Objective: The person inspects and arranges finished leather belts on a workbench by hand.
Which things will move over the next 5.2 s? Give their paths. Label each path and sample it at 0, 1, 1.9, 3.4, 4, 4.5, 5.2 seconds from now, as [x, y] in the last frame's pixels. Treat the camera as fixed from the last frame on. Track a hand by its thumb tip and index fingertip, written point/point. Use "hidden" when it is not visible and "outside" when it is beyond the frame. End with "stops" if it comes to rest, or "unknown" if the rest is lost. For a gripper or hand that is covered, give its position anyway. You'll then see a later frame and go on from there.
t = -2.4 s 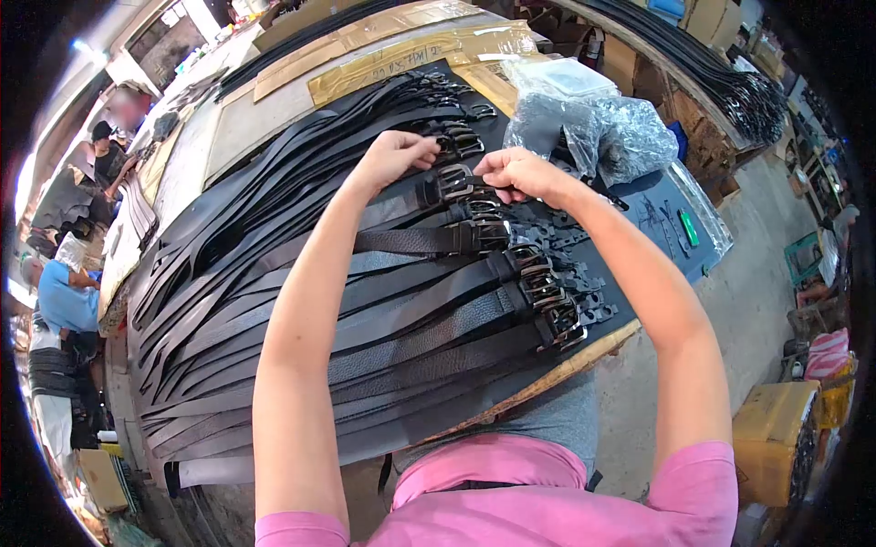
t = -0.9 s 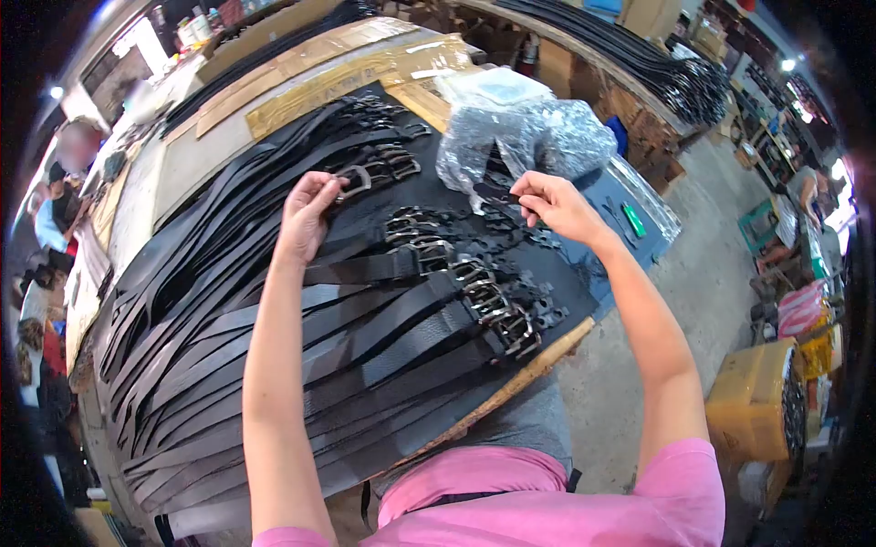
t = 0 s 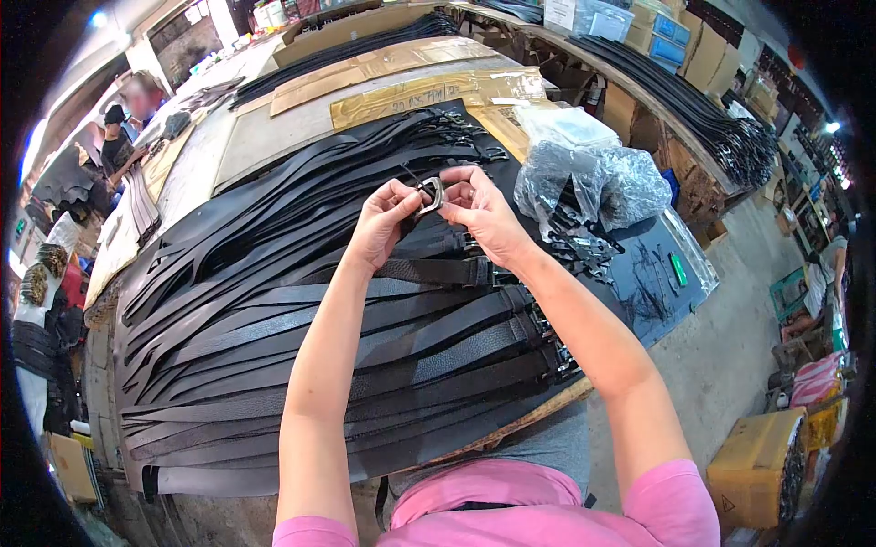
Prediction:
black leather belt with metal buckle: [427, 197] [454, 237] [469, 233] hidden hidden hidden hidden
black leather belt with metal buckle: hidden hidden hidden [465, 192] [467, 190] [477, 215] [492, 262]
black plastic hang tag: [422, 185] [464, 230] [495, 233] hidden hidden hidden hidden
black plastic hang tag: hidden hidden hidden [582, 245] [525, 218] [492, 217] [499, 258]
left hand: [416, 196]/[412, 199] [449, 235]/[458, 224] [489, 232]/[474, 239] [462, 195]/[459, 193] [460, 194]/[460, 192] [467, 214]/[462, 212] [495, 257]/[499, 236]
right hand: [442, 202]/[439, 186] [476, 236]/[481, 246] [496, 230]/[493, 241] [580, 252]/[586, 241] [528, 239]/[519, 220] [491, 231]/[492, 183] [517, 266]/[514, 274]

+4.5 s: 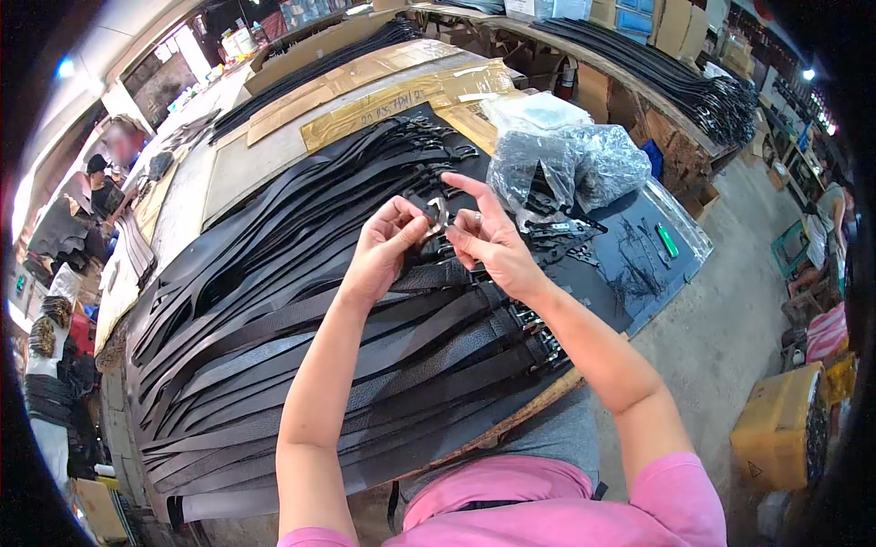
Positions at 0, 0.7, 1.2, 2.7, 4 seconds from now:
black leather belt with metal buckle: [433, 219] [456, 262] [471, 273] hidden hidden
black plastic hang tag: [446, 219] [463, 257] [487, 267] hidden hidden
left hand: [423, 219]/[420, 218] [457, 257]/[461, 236] [477, 274]/[473, 272] [436, 170]/[432, 166] [437, 189]/[432, 193]
right hand: [447, 233]/[443, 185] [482, 263]/[480, 271] [491, 272]/[506, 280] [578, 227]/[570, 226] [595, 214]/[580, 219]

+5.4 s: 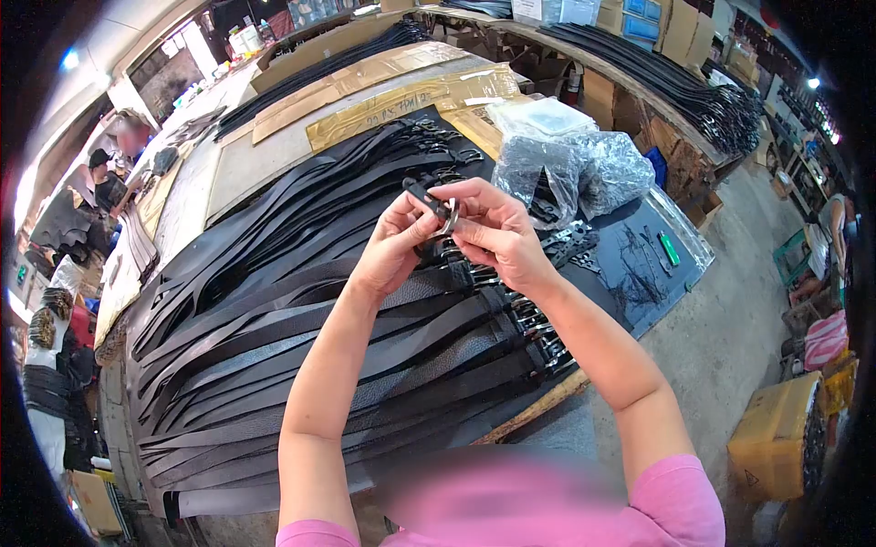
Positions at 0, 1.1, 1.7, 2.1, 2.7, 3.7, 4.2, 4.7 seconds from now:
black leather belt with metal buckle: [441, 222] [499, 264] [500, 256] [501, 241] [507, 243] hidden hidden hidden
black leather belt with metal buckle: hidden hidden hidden hidden [451, 181] [416, 152] [432, 203] [419, 231]
black plastic hang tag: [427, 200] [519, 259] [532, 262] [533, 242] [533, 250] hidden hidden hidden
black plastic hang tag: hidden hidden hidden hidden hidden [563, 228] [445, 197] [407, 211]
left hand: [432, 217]/[436, 205] [507, 273]/[506, 263] [521, 267]/[508, 266] [495, 200]/[493, 213] [445, 176]/[440, 175] [404, 146]/[404, 146] [412, 196]/[408, 194] [415, 231]/[411, 217]
right hand: [454, 224]/[434, 195] [522, 268]/[532, 271] [534, 260]/[527, 268] [536, 243]/[533, 246] [544, 251]/[538, 248] [580, 231]/[585, 225] [461, 216]/[451, 188] [434, 233]/[411, 209]

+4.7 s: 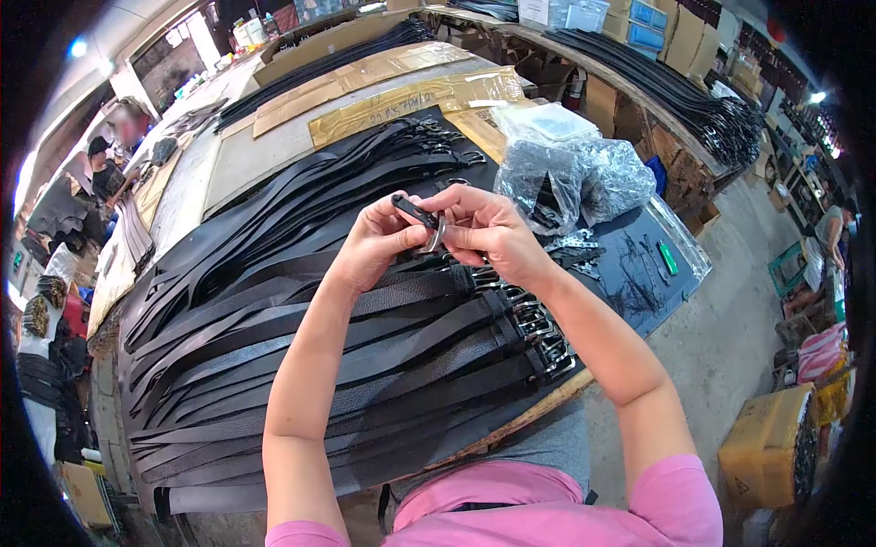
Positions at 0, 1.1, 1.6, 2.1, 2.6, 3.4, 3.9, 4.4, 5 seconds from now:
black leather belt with metal buckle: [427, 232] [471, 260] [482, 271] [485, 253] hidden hidden hidden hidden hidden
black leather belt with metal buckle: hidden hidden hidden [460, 185] [460, 186] [441, 165] [441, 201] [444, 215] [465, 248]
black plastic hang tag: [416, 212] [507, 264] [511, 270] [513, 258] hidden hidden hidden hidden hidden
black plastic hang tag: hidden hidden hidden hidden [575, 236] [540, 228] [438, 183] [428, 199] [471, 251]
left hand: [422, 233]/[419, 218] [491, 253]/[483, 259] [508, 265]/[491, 272] [452, 173]/[451, 171] [457, 187]/[452, 183] [429, 168]/[424, 173] [429, 204]/[428, 198] [432, 216]/[431, 208] [458, 249]/[467, 234]
right hand: [442, 236]/[421, 211] [496, 245]/[503, 284] [516, 280]/[513, 289] [516, 261]/[509, 265] [587, 235]/[580, 231] [526, 214]/[524, 215] [457, 200]/[455, 173] [462, 215]/[439, 193] [488, 254]/[494, 260]

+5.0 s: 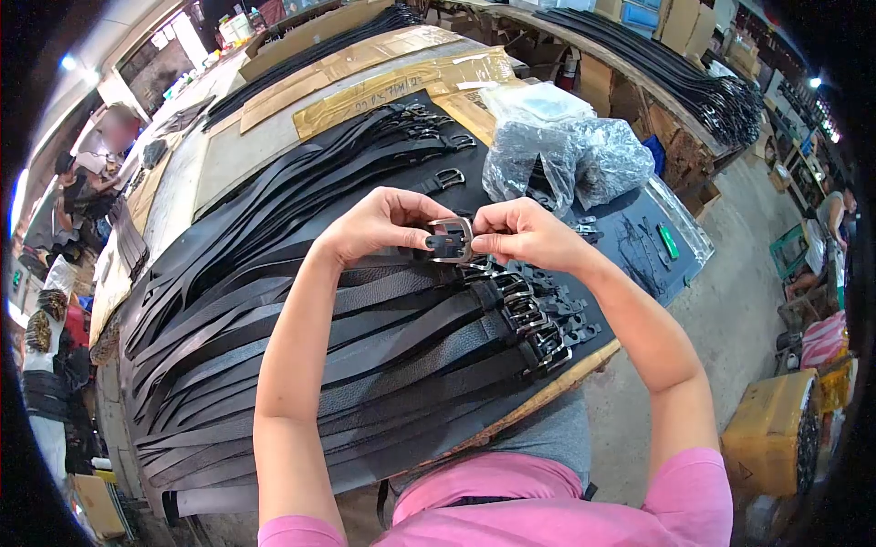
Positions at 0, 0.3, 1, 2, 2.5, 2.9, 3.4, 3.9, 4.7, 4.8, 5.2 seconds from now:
black leather belt with metal buckle: [448, 241] [450, 250] [471, 246] hidden hidden hidden hidden hidden hidden hidden hidden
black leather belt with metal buckle: [448, 179] [448, 179] [453, 176] [426, 140] [405, 163] [382, 178] [381, 199] [409, 226] [445, 260] [451, 264] [455, 260]
black plastic hang tag: [454, 243] [501, 255] [503, 249] hidden hidden hidden hidden hidden hidden hidden hidden
black plastic hang tag: hidden hidden hidden [557, 219] [464, 179] [406, 190] [368, 180] [417, 221] [467, 268] [469, 269] [476, 272]
left hand: [438, 242]/[450, 225] [480, 254]/[464, 256] [448, 172]/[446, 170] [420, 141]/[421, 136] [393, 167]/[390, 162] [368, 183]/[367, 178] [377, 201]/[372, 195] [401, 218]/[397, 202] [448, 273]/[437, 257] [458, 277]/[444, 263] [465, 275]/[452, 265]
right hand: [472, 246]/[479, 251] [482, 255]/[491, 268] [507, 255]/[498, 257] [575, 223]/[577, 223] [484, 203]/[477, 192] [420, 202]/[411, 197] [394, 202]/[374, 178] [442, 235]/[432, 233] [470, 266]/[470, 285] [472, 269]/[475, 292] [481, 279]/[478, 284]

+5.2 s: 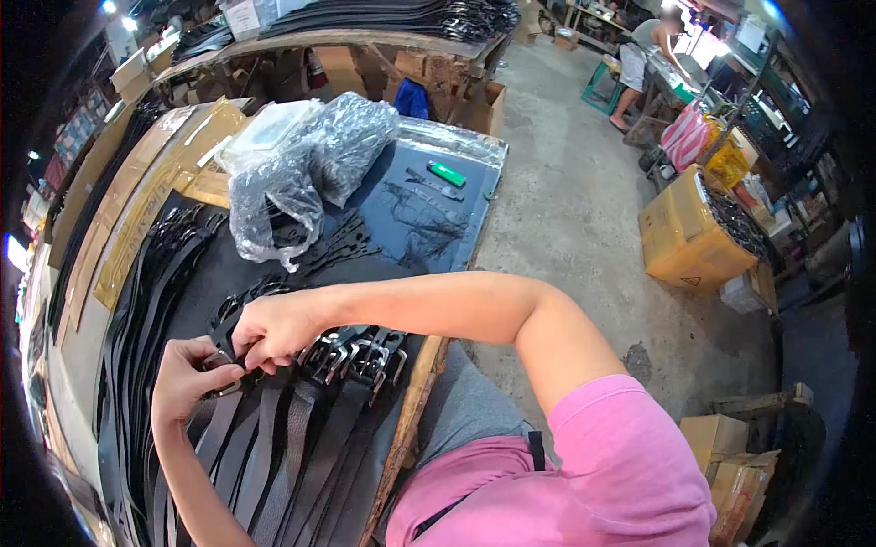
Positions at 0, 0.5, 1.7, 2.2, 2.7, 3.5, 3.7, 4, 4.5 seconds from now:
black leather belt with metal buckle: [223, 372] [210, 285] hidden hidden hidden hidden hidden hidden hidden
left hand: [240, 377]/[228, 375] [197, 335]/[167, 299] [259, 441]/[256, 431] [263, 433]/[256, 427] [268, 430]/[257, 421] [271, 425]/[252, 428] [268, 428]/[249, 435] [250, 444]/[251, 454] [263, 459]/[273, 462]
right hand: [252, 371]/[258, 374] [229, 268]/[231, 266] [554, 436]/[548, 436] [533, 424]/[532, 423] [443, 356]/[447, 354] [561, 395]/[560, 397] [462, 366]/[449, 370] [355, 477]/[351, 469] [353, 490]/[361, 473]

